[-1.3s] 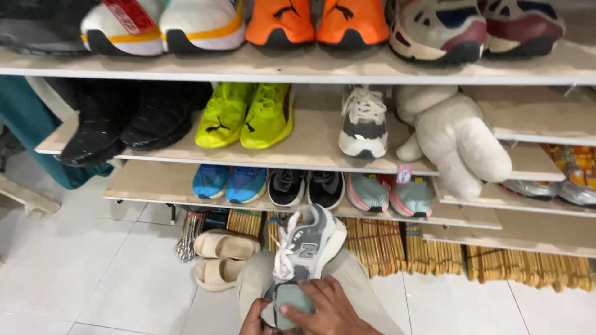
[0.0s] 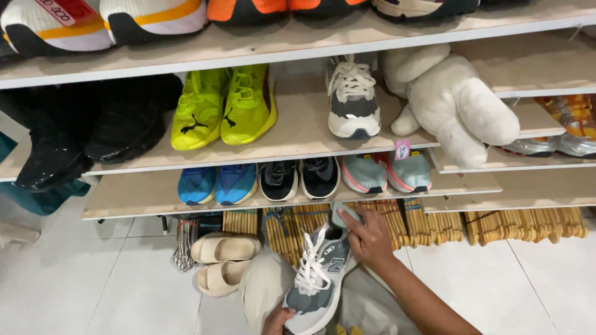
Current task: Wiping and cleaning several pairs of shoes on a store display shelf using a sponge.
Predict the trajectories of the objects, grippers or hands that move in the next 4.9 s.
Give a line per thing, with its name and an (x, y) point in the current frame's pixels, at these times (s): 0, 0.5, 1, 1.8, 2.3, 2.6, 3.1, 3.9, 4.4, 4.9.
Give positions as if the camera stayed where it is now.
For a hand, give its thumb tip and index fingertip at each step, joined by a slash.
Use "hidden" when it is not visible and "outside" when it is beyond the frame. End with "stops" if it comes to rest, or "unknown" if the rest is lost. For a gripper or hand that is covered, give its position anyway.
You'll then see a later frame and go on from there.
grey and white New Balance sneaker: hidden (302, 264) (317, 269) (312, 282) (325, 261) (324, 255) (321, 255) (300, 278) (297, 274) (317, 260)
grey-green sponge: (345, 216) (338, 221) (307, 267) (313, 241) (339, 219) (348, 215) (355, 212) (329, 226) (309, 281) (373, 233)
right hand: (350, 230)/(341, 210) (343, 239)/(336, 219) (323, 280)/(307, 264) (322, 257)/(308, 243) (344, 223)/(338, 221) (352, 230)/(347, 212) (360, 237)/(346, 219) (331, 252)/(313, 238) (323, 284)/(302, 277) (376, 253)/(375, 217)

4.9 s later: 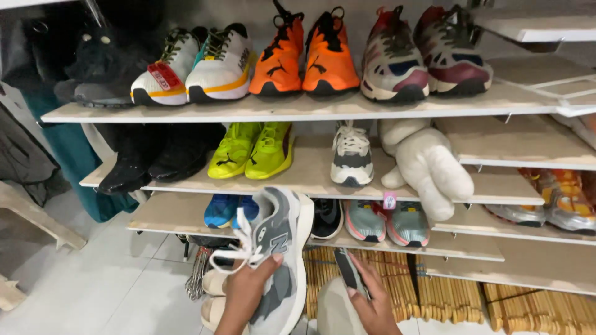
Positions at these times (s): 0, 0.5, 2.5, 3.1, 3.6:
grey and white New Balance sneaker: (277, 259) (304, 180) (299, 140) stops
grey-green sponge: (349, 271) (363, 245) (274, 282) (324, 251) (308, 265)
neon yellow Puma sneaker: (270, 151) (270, 151) (268, 263) (290, 285) (287, 285)
left hand: (275, 259)/(272, 256) (306, 166)/(278, 168) outside/(238, 318) (255, 327)/(267, 322) (254, 323)/(267, 321)
right hand: (350, 290)/(352, 257) (367, 263)/(368, 233) (286, 288)/(280, 267) (331, 267)/(319, 245) (318, 279)/(302, 260)

